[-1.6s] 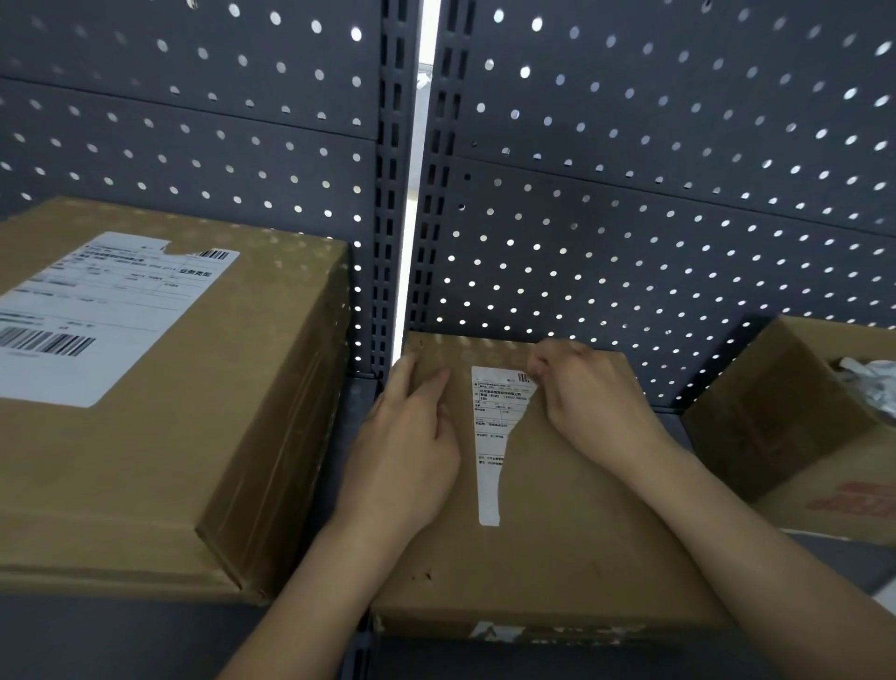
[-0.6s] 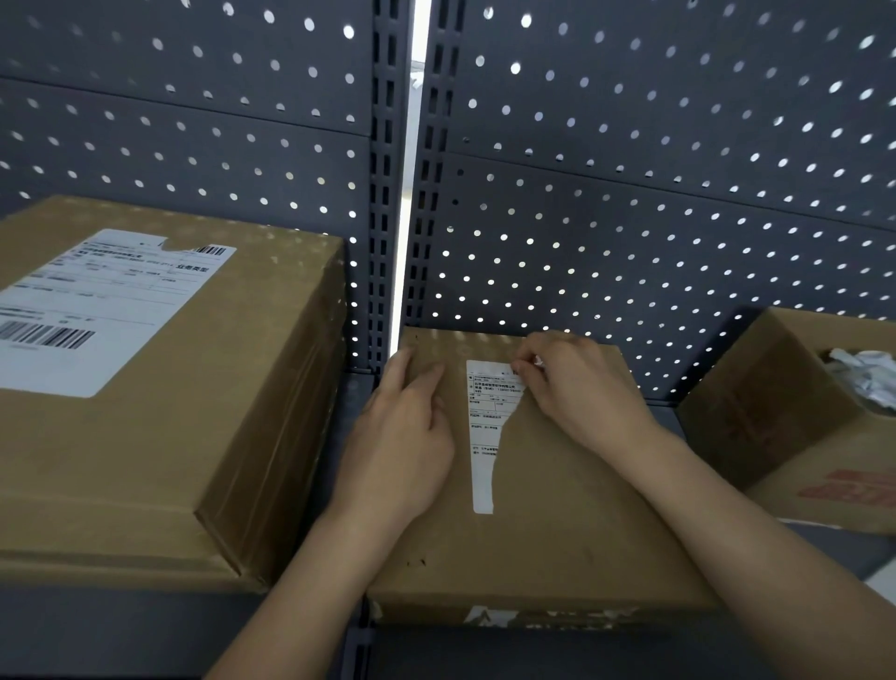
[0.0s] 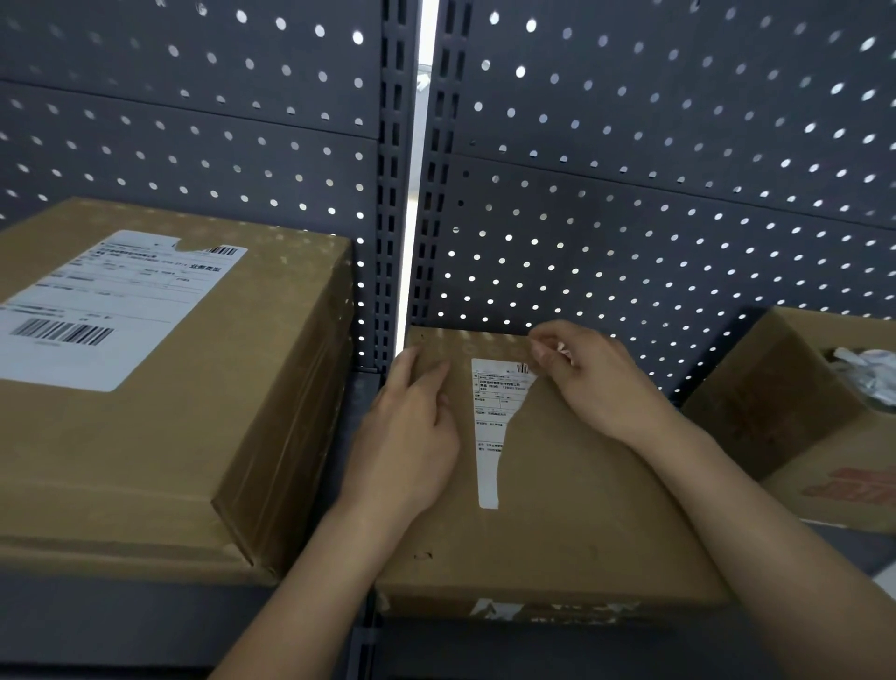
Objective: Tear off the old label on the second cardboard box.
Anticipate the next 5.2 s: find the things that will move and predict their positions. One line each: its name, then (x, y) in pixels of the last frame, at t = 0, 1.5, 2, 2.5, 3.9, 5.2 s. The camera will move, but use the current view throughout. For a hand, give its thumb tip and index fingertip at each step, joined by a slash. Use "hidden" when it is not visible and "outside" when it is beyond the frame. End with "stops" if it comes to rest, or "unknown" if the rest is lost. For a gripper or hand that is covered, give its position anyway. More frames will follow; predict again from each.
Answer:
right hand: (537, 346)/(526, 344) (559, 348)/(539, 351) (539, 356)/(529, 361) (536, 360)/(518, 369) (543, 360)/(529, 369) (532, 361)/(535, 373)

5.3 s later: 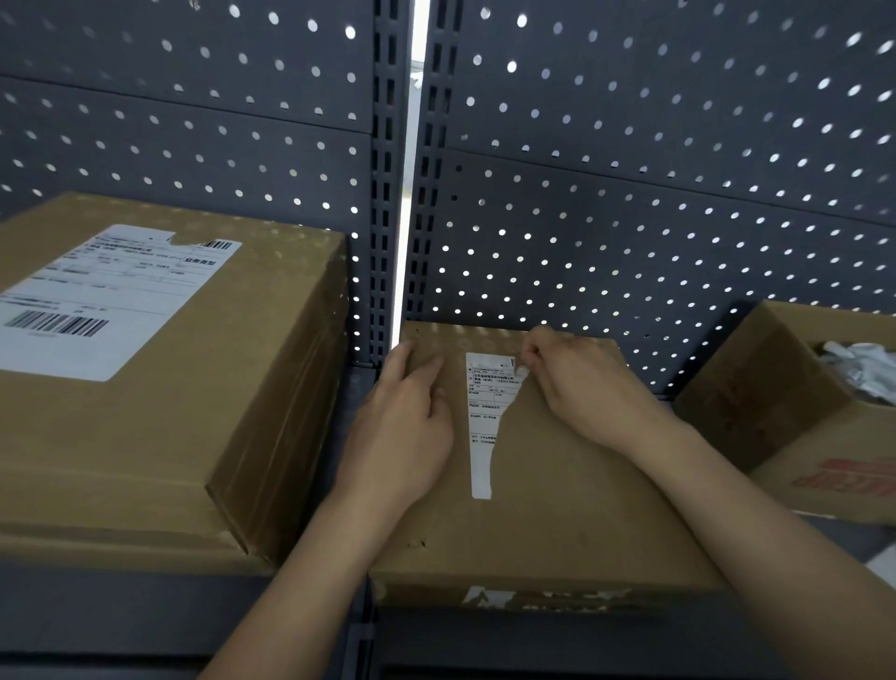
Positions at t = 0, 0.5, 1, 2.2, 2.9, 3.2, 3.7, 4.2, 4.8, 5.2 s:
torn old shipping label: (489, 400) (488, 400) (489, 399) (486, 399) (481, 400) (479, 401) (482, 401) (482, 403) (488, 386) (485, 380)
right hand: (531, 352)/(531, 363) (523, 356)/(529, 369) (530, 354)/(523, 350) (513, 367)/(520, 379) (490, 351)/(513, 375) (487, 358)/(507, 370) (502, 347)/(477, 344) (469, 442)/(476, 446) (526, 359)/(508, 314) (498, 333)/(481, 333)

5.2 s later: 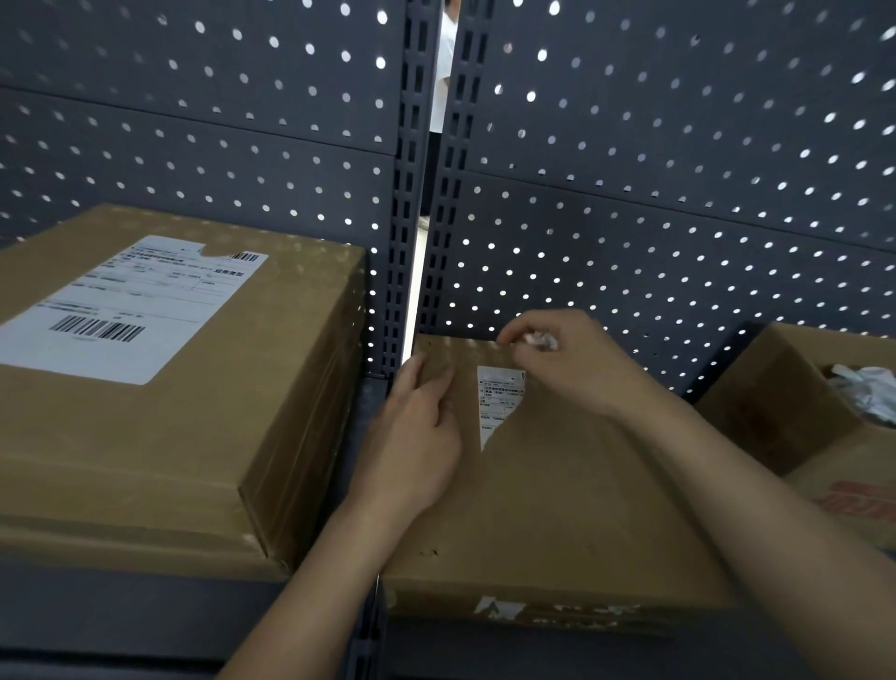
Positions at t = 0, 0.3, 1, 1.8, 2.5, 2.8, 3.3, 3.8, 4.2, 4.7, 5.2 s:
torn old shipping label: (498, 394) (495, 400) (495, 399) (494, 405) (497, 404) (501, 403) (507, 403) (508, 403) (516, 398) (572, 354) (700, 409)
right hand: (511, 348)/(494, 348) (484, 357)/(476, 362) (490, 357)/(483, 360) (473, 357)/(479, 362) (487, 368)/(476, 365) (502, 363)/(503, 374) (515, 362)/(513, 377) (526, 359)/(525, 376) (487, 395)/(529, 377) (566, 327)/(587, 331) (642, 399)/(627, 353)

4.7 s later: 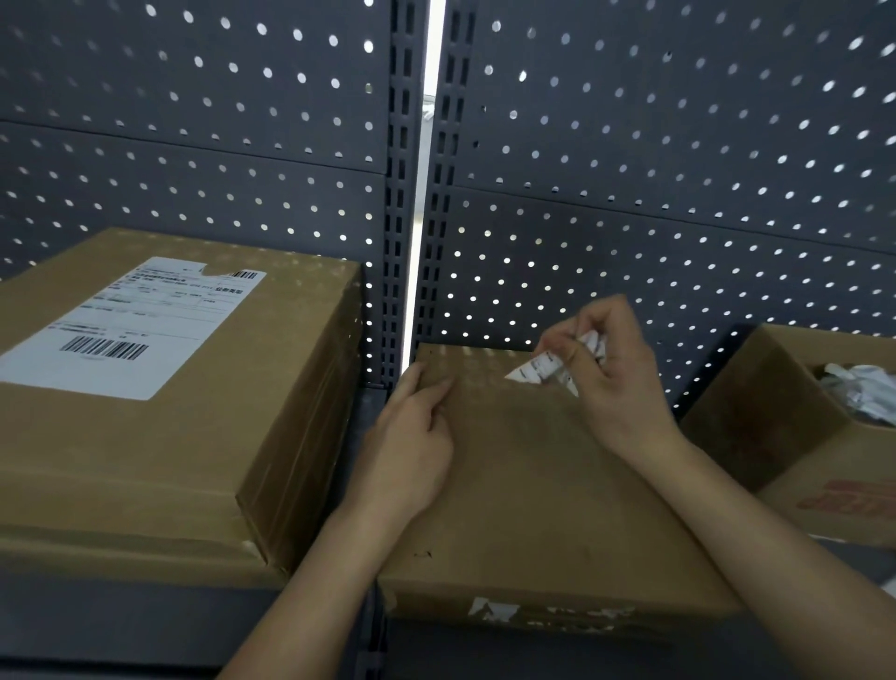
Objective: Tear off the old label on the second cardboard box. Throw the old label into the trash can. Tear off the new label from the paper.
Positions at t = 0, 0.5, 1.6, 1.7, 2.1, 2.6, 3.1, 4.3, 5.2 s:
torn old shipping label: (557, 360) (683, 411) outside outside outside outside outside stops
left hand: (437, 399)/(449, 362) (455, 397)/(454, 360) outside outside outside outside outside outside outside
right hand: (555, 333)/(573, 337) (633, 402)/(616, 358) outside outside outside outside outside outside outside

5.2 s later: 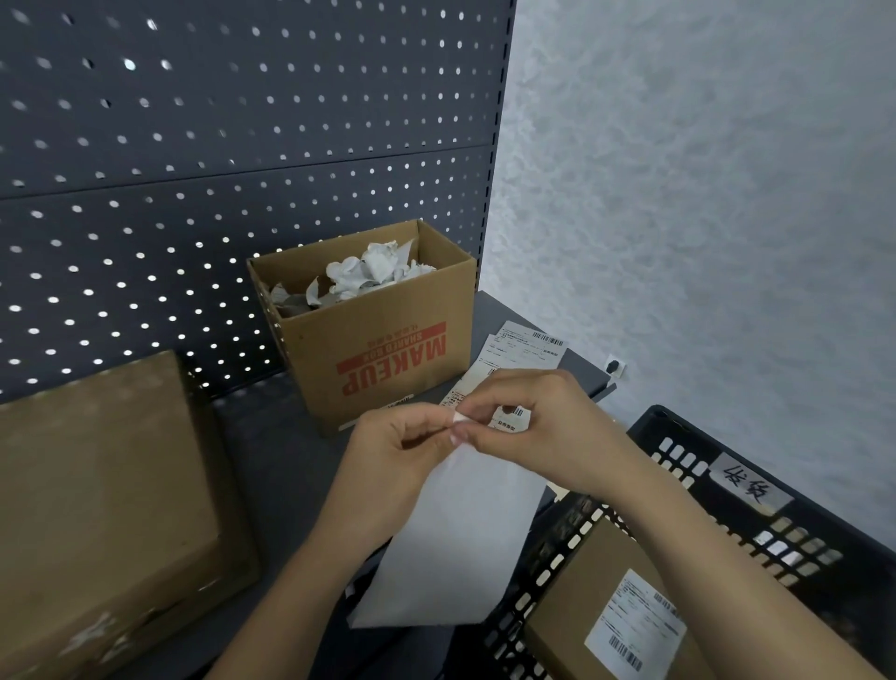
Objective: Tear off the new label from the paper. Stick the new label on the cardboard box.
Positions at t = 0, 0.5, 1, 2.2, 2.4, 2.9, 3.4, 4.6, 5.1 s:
new white shipping label: (459, 522) (460, 517) (465, 481) (479, 397) (477, 394) (501, 375) (527, 348) (316, 410) (11, 405)
long white backing paper strip: (448, 540) (447, 537) (448, 523) (398, 531) (391, 530) (393, 500) (397, 487) (362, 536) (362, 536)
left hand: (461, 431)/(479, 418) (466, 435)/(483, 425) (449, 435)/(458, 426) (361, 461)/(372, 436) (355, 458)/(366, 448) (357, 451)/(348, 482) (381, 442)/(351, 460) (179, 334)/(257, 366) outside
right hand: (455, 428)/(451, 426) (462, 426)/(453, 423) (491, 384)/(482, 394) (539, 341)/(526, 352) (535, 335)/(521, 348) (560, 316)/(543, 324) (597, 297)/(575, 302) (255, 361)/(233, 360) outside

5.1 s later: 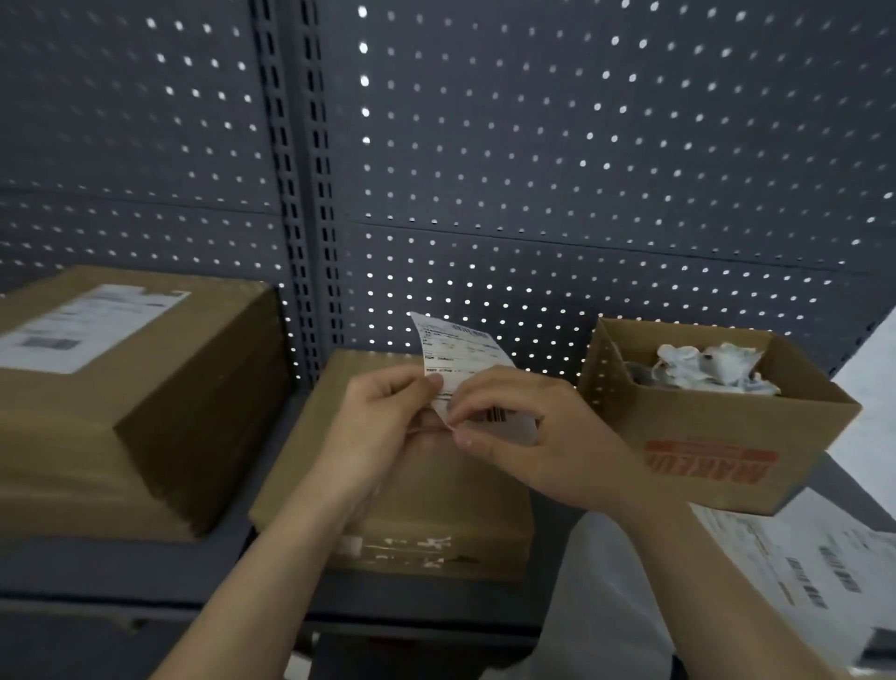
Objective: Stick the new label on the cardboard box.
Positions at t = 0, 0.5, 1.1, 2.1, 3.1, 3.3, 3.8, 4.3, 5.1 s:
new white shipping label: (469, 372) (413, 369) (412, 397) (408, 398) (404, 415) (405, 417) (407, 417) (418, 424) (420, 427)
left hand: (438, 376)/(448, 401) (369, 374)/(393, 377) (371, 399)/(379, 400) (378, 408)/(380, 404) (392, 418)/(386, 384) (397, 432)/(396, 401) (386, 413)/(387, 401) (392, 373)/(388, 371) (397, 363)/(387, 365)
right hand: (457, 436)/(446, 421) (463, 358)/(448, 369) (448, 394)/(444, 398) (437, 426)/(444, 407) (421, 435)/(430, 414) (410, 452)/(416, 442) (421, 433)/(433, 425) (428, 371)/(441, 379) (431, 363)/(457, 382)

